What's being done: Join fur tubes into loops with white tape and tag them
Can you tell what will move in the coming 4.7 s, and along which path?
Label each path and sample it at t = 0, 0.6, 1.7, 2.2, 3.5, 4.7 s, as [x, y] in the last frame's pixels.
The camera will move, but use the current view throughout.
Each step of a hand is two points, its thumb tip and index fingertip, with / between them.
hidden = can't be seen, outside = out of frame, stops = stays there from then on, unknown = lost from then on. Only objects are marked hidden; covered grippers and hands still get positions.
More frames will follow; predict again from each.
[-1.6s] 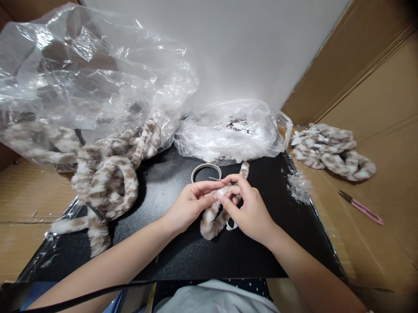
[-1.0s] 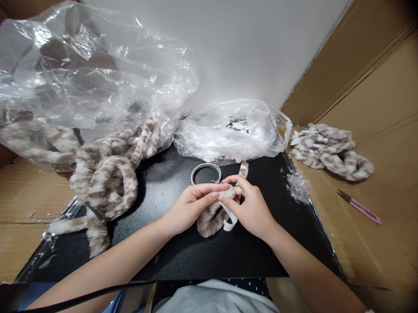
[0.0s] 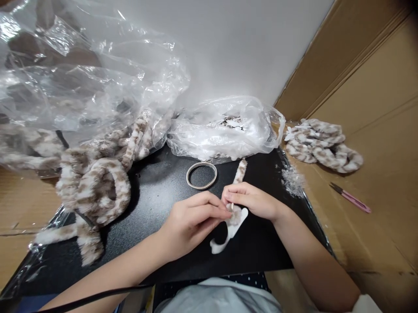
brown and white fur tube: [233, 211] [218, 200] [233, 192] [231, 195] [212, 206] [210, 199]
white tape strip: [234, 226] [227, 211] [214, 187] [214, 183] [209, 199] [212, 211]
left hand: [219, 217]/[232, 219] [222, 233]/[242, 229] [222, 211]/[229, 214] [219, 202]/[223, 203] [219, 197]/[213, 194] [214, 195]/[206, 189]
right hand: [220, 195]/[226, 208] [216, 207]/[218, 215] [214, 194]/[221, 184] [214, 189]/[224, 177] [219, 197]/[216, 199] [222, 211]/[221, 200]

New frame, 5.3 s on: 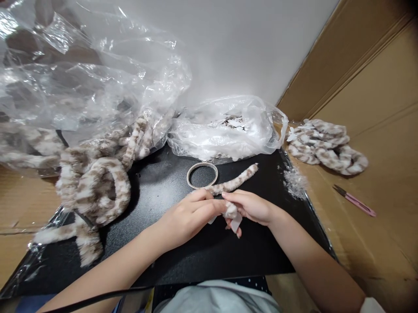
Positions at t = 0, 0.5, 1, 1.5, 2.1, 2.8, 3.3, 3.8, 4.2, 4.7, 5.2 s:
brown and white fur tube: [221, 193] [218, 189] [224, 190] [221, 189] [217, 193] [210, 201] [220, 198] [221, 193] [215, 183] [218, 186] [206, 207]
white tape strip: [233, 221] [220, 200] [219, 186] [214, 196] [214, 202] [213, 209] [219, 207] [222, 199] [213, 192] [213, 191] [213, 199]
left hand: [212, 212]/[228, 211] [218, 215]/[225, 215] [216, 203]/[222, 203] [210, 197]/[215, 195] [216, 201]/[217, 206] [221, 207]/[210, 213] [218, 209]/[213, 216] [212, 204]/[214, 206] [211, 189]/[210, 195] [214, 195]/[218, 193] [218, 197]/[212, 201]
right hand: [218, 192]/[225, 218] [216, 202]/[219, 204] [218, 193]/[218, 195] [219, 201]/[217, 205] [221, 197]/[215, 205] [220, 205]/[215, 210] [228, 192]/[217, 192] [225, 213]/[220, 197] [216, 201]/[219, 201] [215, 194]/[214, 195] [214, 201]/[220, 209]

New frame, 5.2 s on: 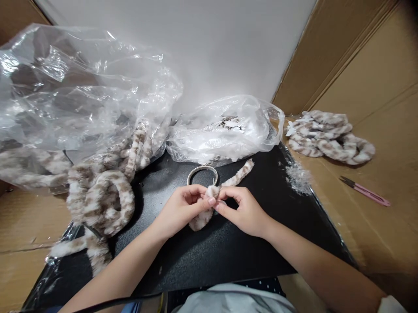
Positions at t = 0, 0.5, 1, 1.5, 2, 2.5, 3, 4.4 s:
brown and white fur tube: [206, 210] [208, 208] [211, 208] [215, 208] [212, 208] [212, 208] [223, 187] [203, 214]
white tape strip: [213, 202] [213, 197] [216, 194] [217, 186] [217, 191] [215, 194] [217, 195] [185, 184]
left hand: [217, 200]/[213, 204] [211, 193]/[213, 197] [216, 201]/[218, 207] [221, 200]/[222, 202] [215, 192]/[215, 201] [216, 196]/[213, 202] [220, 201]/[218, 220] [187, 180]/[196, 196]
right hand: [214, 204]/[221, 211] [215, 198]/[218, 206] [211, 206]/[212, 206] [212, 204]/[223, 200] [212, 201]/[219, 192] [219, 195]/[230, 185] [220, 196]/[232, 184] [200, 213]/[190, 243]

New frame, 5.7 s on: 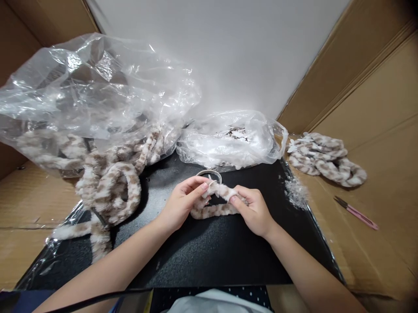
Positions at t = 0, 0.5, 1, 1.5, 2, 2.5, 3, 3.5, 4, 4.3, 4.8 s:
brown and white fur tube: [216, 202] [219, 203] [223, 200] [224, 214] stops
left hand: [211, 186]/[212, 185] [222, 200]/[222, 195] [208, 193]/[212, 184] [212, 199]/[211, 203] [213, 203]/[216, 204] [215, 200]/[215, 202] [214, 199]/[213, 201] [214, 200]/[213, 201] [203, 191]/[203, 197] [211, 200]/[214, 202] [206, 191]/[199, 199]
right hand: [230, 196]/[234, 208] [226, 198]/[226, 198] [237, 185]/[239, 187] [227, 193]/[231, 187] [225, 192]/[227, 199] [224, 194]/[230, 198] [226, 195]/[230, 198] [229, 193]/[229, 200] [223, 205]/[231, 196] [230, 202]/[230, 205] [239, 211]/[247, 218]

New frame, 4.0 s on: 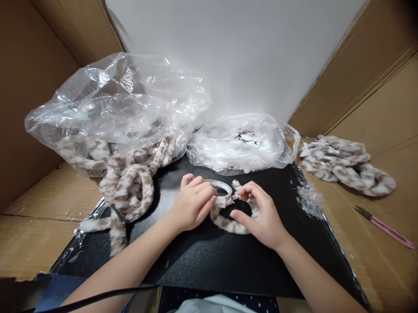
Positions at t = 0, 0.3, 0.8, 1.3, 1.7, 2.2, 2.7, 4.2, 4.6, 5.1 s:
brown and white fur tube: [232, 214] [232, 214] [232, 214] [232, 214] [232, 214] [232, 214] [232, 214] [238, 231] [237, 232] [246, 249]
white tape roll: [216, 189] [222, 188] [214, 183] [215, 187] [211, 189] [199, 198] [195, 182] [192, 180] stops
white tape strip: hidden hidden [231, 206] [236, 205] [225, 199] [221, 203] [282, 190] [268, 186] [253, 186] [253, 192]
left hand: [211, 194]/[211, 199] [219, 203]/[222, 204] [214, 194]/[207, 201] [222, 202]/[217, 208] [220, 196]/[208, 209] [216, 201]/[204, 217] [205, 186]/[197, 193] [244, 203]/[242, 205] [236, 211]/[240, 200] [255, 205]/[243, 226]
right hand: [231, 208]/[239, 199] [238, 205]/[239, 208] [247, 215]/[255, 223] [228, 205]/[235, 204] [230, 207]/[232, 215] [229, 210]/[232, 216] [277, 215]/[275, 199] [252, 202]/[266, 181] [246, 208]/[247, 185] [251, 209]/[252, 205]

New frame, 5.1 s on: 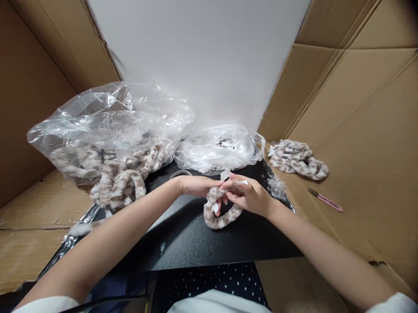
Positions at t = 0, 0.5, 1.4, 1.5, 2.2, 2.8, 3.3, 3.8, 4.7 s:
brown and white fur tube: [222, 210] [214, 206] [212, 202] [212, 202] [211, 203] [211, 203] [228, 205] [226, 204] [220, 207]
white tape strip: [227, 177] [221, 172] [227, 176] [224, 183] [212, 189] [215, 188] [220, 208] [218, 202] [214, 189]
left hand: [229, 185]/[223, 205] [212, 184]/[210, 189] [211, 187]/[203, 192] [212, 187]/[204, 191] [212, 192]/[214, 190] [215, 190]/[213, 191] [217, 202]/[221, 205] [215, 205]/[225, 200] [217, 200]/[216, 204]
right hand: [228, 192]/[225, 182] [219, 188]/[217, 173] [228, 174]/[224, 180] [224, 179]/[221, 188] [211, 189]/[217, 200] [219, 186]/[224, 193] [218, 201]/[220, 200] [215, 196]/[220, 185] [215, 193]/[221, 182]

